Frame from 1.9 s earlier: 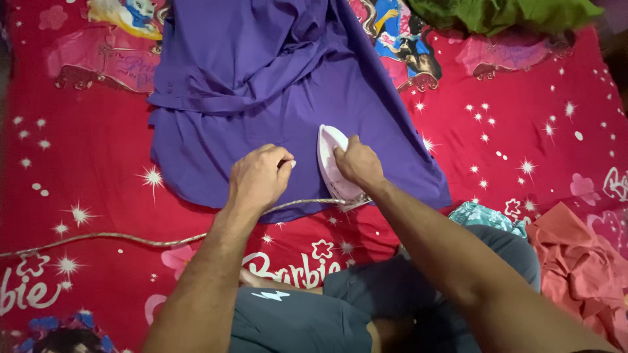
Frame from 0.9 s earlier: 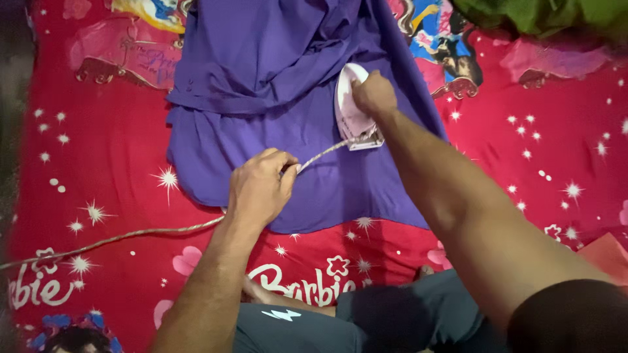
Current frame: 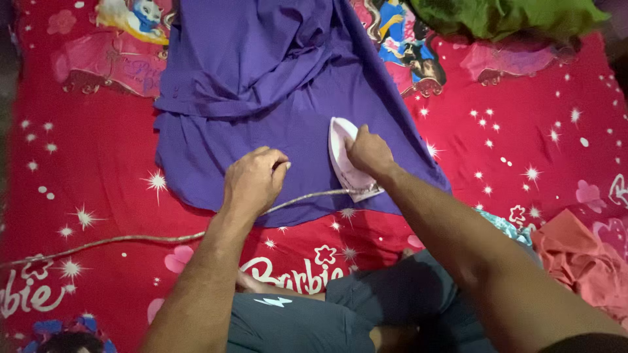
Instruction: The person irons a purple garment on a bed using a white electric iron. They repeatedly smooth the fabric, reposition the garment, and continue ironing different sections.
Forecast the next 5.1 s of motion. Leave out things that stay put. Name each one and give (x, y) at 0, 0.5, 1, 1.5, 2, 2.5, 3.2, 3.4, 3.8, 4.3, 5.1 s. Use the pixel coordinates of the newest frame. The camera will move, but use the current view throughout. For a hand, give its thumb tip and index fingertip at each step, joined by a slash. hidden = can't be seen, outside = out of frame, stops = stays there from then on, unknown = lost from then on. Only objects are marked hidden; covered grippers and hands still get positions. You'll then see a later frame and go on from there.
white electric iron: (350, 160) (352, 139) (341, 105) (342, 125) (347, 170) (346, 168) (344, 157) (345, 156) (343, 152) (337, 138) (332, 114)
left hand: (286, 163)/(284, 160) (286, 162)/(284, 160) (285, 158)/(283, 156) (287, 161)/(285, 159) (288, 163)/(285, 159) (287, 163)/(285, 159) (261, 148)/(259, 141) (242, 140)/(239, 134) (254, 144)/(248, 139) (262, 151)/(258, 147) (264, 150)/(261, 146)
right hand: (347, 139)/(365, 136) (349, 117)/(368, 116) (336, 82)/(355, 79) (337, 103)/(355, 98) (343, 151)/(360, 146) (342, 148)/(360, 148) (341, 135)/(359, 135) (346, 134)/(359, 129) (349, 135)/(350, 120) (338, 113)/(346, 108) (329, 89)/(336, 80)

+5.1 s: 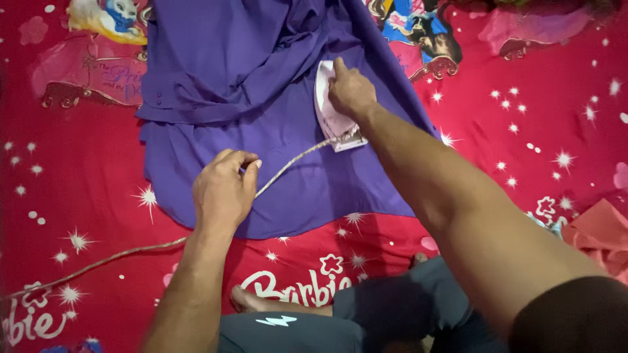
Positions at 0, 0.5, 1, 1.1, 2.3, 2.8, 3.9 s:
white electric iron: (336, 107) (357, 170) (355, 165) (350, 153) (338, 116) (351, 169) (338, 92)
left hand: (257, 162)/(253, 157) (260, 167)/(256, 162) (262, 164)/(257, 159) (262, 163)/(258, 158) (265, 161)/(262, 159) stops
right hand: (331, 79)/(338, 68) (354, 151)/(361, 130) (351, 145)/(358, 126) (346, 130)/(353, 116) (331, 90)/(339, 79) (347, 149)/(353, 131) (334, 65)/(341, 52)

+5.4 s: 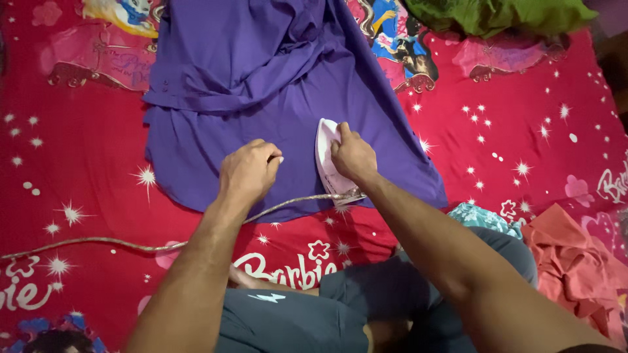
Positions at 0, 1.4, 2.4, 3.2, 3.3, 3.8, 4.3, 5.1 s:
white electric iron: (337, 163) (337, 132) (358, 181) (341, 125) (339, 116) (335, 112) (349, 168) (349, 171)
left hand: (280, 158)/(277, 155) (286, 156)/(284, 153) (293, 157)/(292, 154) (285, 155)/(283, 152) (284, 154)/(283, 150) (282, 153)/(280, 150) (287, 154)/(284, 151) (288, 154)/(286, 152)
right hand: (334, 141)/(341, 128) (334, 107)/(340, 94) (359, 163)/(366, 148) (339, 101)/(346, 91) (335, 93)/(342, 85) (334, 88)/(339, 76) (346, 148)/(352, 134) (348, 152)/(355, 138)

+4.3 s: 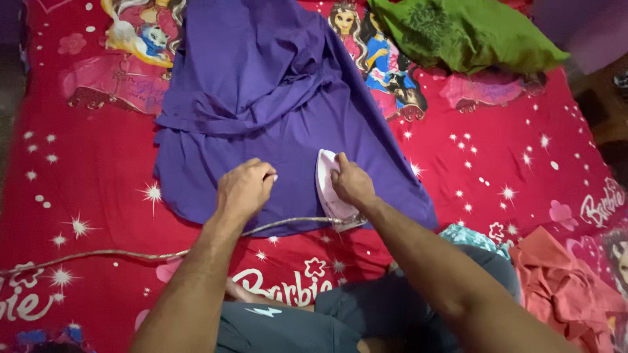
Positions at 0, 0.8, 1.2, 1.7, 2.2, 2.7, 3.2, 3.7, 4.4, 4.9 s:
white electric iron: (337, 190) (336, 193) (341, 201) (342, 198) (333, 166) (327, 134) (327, 136) (340, 185) (337, 186) (336, 173)
right hand: (334, 171)/(339, 159) (336, 175)/(341, 162) (339, 182)/(346, 169) (342, 179)/(349, 168) (333, 145)/(340, 134) (326, 112)/(333, 103) (325, 114)/(331, 104) (337, 166)/(344, 154) (337, 167)/(343, 155) (334, 151)/(340, 141)

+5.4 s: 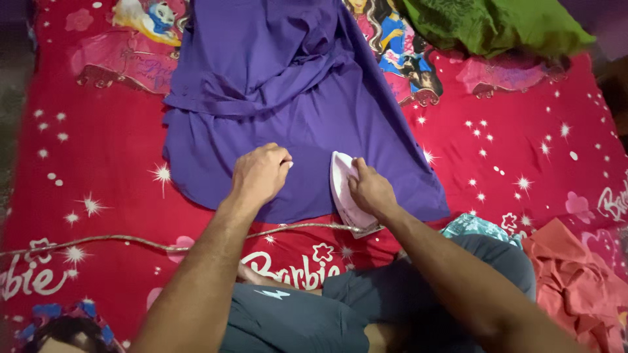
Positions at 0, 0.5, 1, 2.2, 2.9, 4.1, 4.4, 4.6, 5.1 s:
white electric iron: (351, 194) (341, 162) (335, 113) (343, 196) (162, 184) (130, 224) stops
purple shirt: (289, 104) (289, 104) (289, 104) (289, 104) (289, 104) (314, 105) (323, 114) (321, 111) (336, 112)
left hand: (291, 162)/(289, 160) (288, 166)/(286, 163) (281, 159)/(280, 156) (287, 159)/(286, 158) (192, 122)/(183, 116) (250, 165)/(235, 121) (268, 136)/(271, 124) (272, 131)/(268, 117) (276, 138)/(280, 124)
right hand: (352, 176)/(357, 161) (342, 142)/(350, 129) (338, 93)/(345, 81) (343, 178)/(350, 162) (169, 177)/(173, 165) (281, 175)/(277, 168) (355, 204)/(344, 201) (406, 186)/(396, 183) (470, 129)/(468, 127)

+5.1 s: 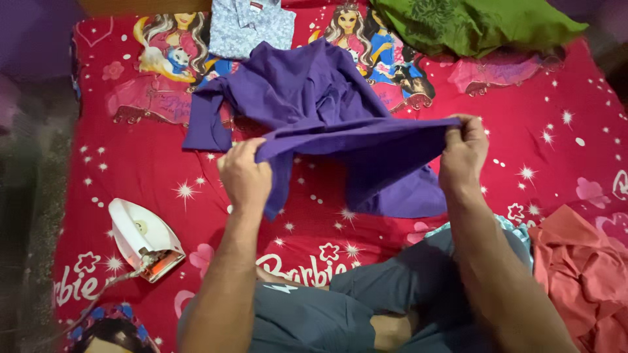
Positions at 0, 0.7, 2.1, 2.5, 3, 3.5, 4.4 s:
purple shirt: (319, 120) (322, 116) (329, 122) (329, 132) (338, 144) (344, 150) (311, 163)
left hand: (260, 150)/(262, 137) (330, 178)/(320, 163) (349, 196)/(333, 176) (303, 166)/(308, 157) (286, 143)/(272, 144) (258, 145)/(252, 132) (220, 175)/(216, 160)
right hand: (450, 120)/(448, 117) (340, 172)/(338, 165) (344, 182)/(345, 177) (380, 179)/(379, 191) (418, 174)/(428, 157) (465, 173)/(480, 166) (388, 188)/(393, 169)

